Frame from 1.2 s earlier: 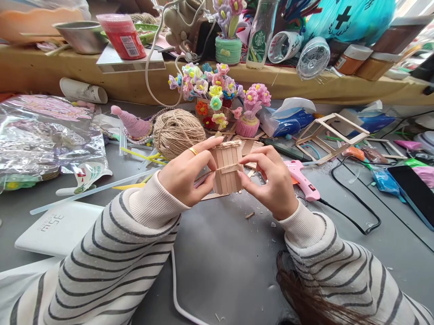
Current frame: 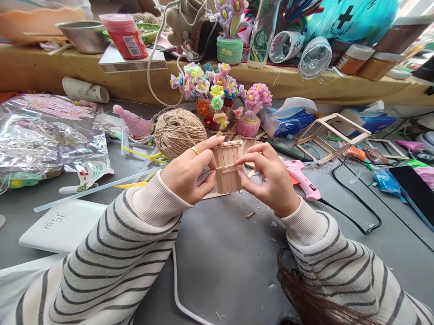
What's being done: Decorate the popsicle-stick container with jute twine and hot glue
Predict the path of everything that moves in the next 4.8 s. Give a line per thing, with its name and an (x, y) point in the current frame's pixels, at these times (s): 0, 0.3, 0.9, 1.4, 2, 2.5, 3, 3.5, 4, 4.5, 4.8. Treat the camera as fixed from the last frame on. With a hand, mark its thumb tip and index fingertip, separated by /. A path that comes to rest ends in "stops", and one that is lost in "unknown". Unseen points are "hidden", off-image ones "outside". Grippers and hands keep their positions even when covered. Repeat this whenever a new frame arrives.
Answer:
left hand: (214, 171)/(215, 176) (214, 171)/(214, 177) (214, 172)/(215, 175) (214, 171)/(214, 175) (214, 170)/(215, 175) (217, 170)/(218, 173) (216, 170)/(215, 174) (214, 172)/(215, 175) (216, 171)/(221, 168) (216, 169)/(221, 169) (215, 170)/(225, 166)
right hand: (242, 172)/(237, 166) (242, 172)/(236, 165) (242, 173)/(232, 167) (242, 174)/(232, 167) (241, 173)/(232, 166) (241, 173)/(232, 167) (241, 175)/(233, 166) (242, 176)/(228, 168) stops

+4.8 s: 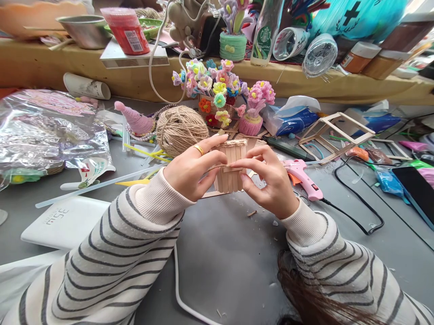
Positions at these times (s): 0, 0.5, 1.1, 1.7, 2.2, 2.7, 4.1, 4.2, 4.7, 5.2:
left hand: (217, 168)/(227, 164) (216, 168)/(224, 166) (218, 167)/(224, 167) (218, 166)/(224, 166) (218, 167)/(221, 168) (219, 165)/(230, 159) (231, 169)/(217, 156) (232, 171)/(214, 157) (233, 171)/(214, 155) (234, 173)/(209, 153)
right hand: (243, 175)/(231, 166) (243, 175)/(230, 167) (235, 177)/(234, 164) (236, 172)/(235, 166) (243, 154)/(245, 141) (235, 149)/(238, 154) (240, 172)/(233, 169) stops

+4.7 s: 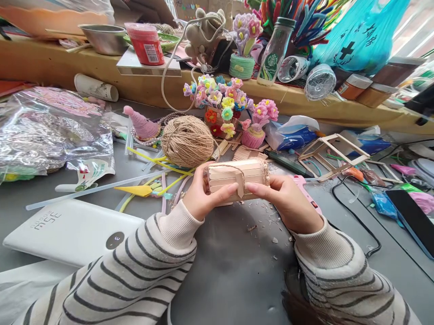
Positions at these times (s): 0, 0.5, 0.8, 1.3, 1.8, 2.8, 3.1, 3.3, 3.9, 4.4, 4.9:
left hand: (239, 184)/(218, 166) (239, 186)/(213, 163) (240, 191)/(206, 158) (241, 194)/(208, 160) (240, 191)/(211, 162) (240, 192)/(209, 162) stops
right hand: (246, 186)/(237, 184) (243, 186)/(235, 183) (241, 186)/(232, 181) (243, 185)/(234, 178) (243, 184)/(235, 178) (241, 186)/(232, 178) (242, 184)/(233, 177) (243, 183)/(233, 177) (241, 183)/(233, 177) (247, 176)/(236, 173) (242, 182)/(235, 172)

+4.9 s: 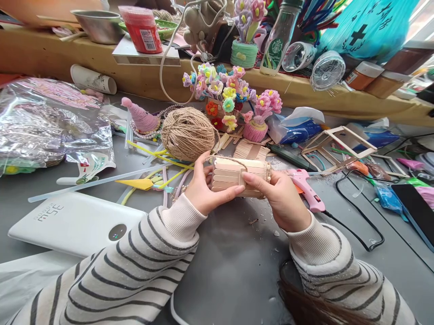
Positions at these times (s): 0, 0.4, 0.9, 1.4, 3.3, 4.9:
popsicle-stick container: (239, 177) (239, 178) (240, 181) (240, 180) hidden (235, 190)
right hand: (244, 175)/(237, 166) (246, 170)/(236, 167) (254, 169)/(257, 165) (250, 170)/(253, 173) (253, 164)/(247, 159) (254, 187)/(241, 186)

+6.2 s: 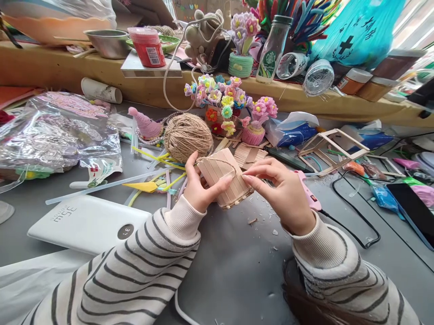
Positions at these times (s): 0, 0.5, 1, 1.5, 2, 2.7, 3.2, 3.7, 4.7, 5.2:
left hand: (233, 179)/(197, 153) (237, 184)/(192, 147) (234, 187)/(191, 147) (233, 182)/(193, 151) (232, 181)/(195, 152) (232, 179)/(198, 154) (233, 180)/(199, 154) (232, 179)/(198, 155) (229, 177)/(196, 155) (223, 171)/(209, 157)
right hand: (245, 177)/(245, 176) (241, 179)/(241, 178) (241, 177)/(241, 179) (242, 179)/(242, 180) (244, 181)/(242, 182) (243, 179)/(242, 176) (246, 180)/(241, 181) (245, 182)/(240, 183) (223, 217)/(220, 222) (266, 169)/(265, 168)

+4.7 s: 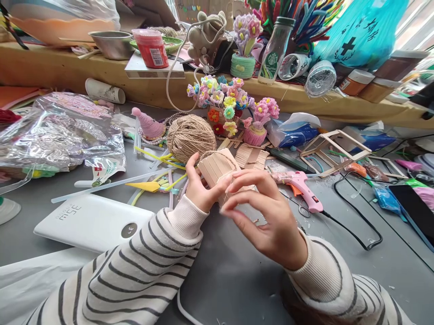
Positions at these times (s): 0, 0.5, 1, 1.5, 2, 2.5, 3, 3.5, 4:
popsicle-stick container: (221, 172) (226, 176) (231, 182) (232, 181) (233, 182) (231, 186) stops
left hand: (231, 177)/(198, 155) (226, 171)/(211, 157) (235, 182)/(210, 154) (238, 184)/(204, 152) (234, 183)/(207, 152) (237, 186)/(208, 152) (236, 185)/(208, 152) (236, 185)/(207, 153) (238, 191)/(212, 154)
right hand: (226, 217)/(223, 221) (269, 169)/(267, 169) (267, 162)/(265, 163) (248, 175)/(254, 181) (250, 172)/(255, 182) (247, 175)/(253, 183) (247, 176)/(253, 185) (244, 179)/(251, 185) (246, 179)/(250, 186)

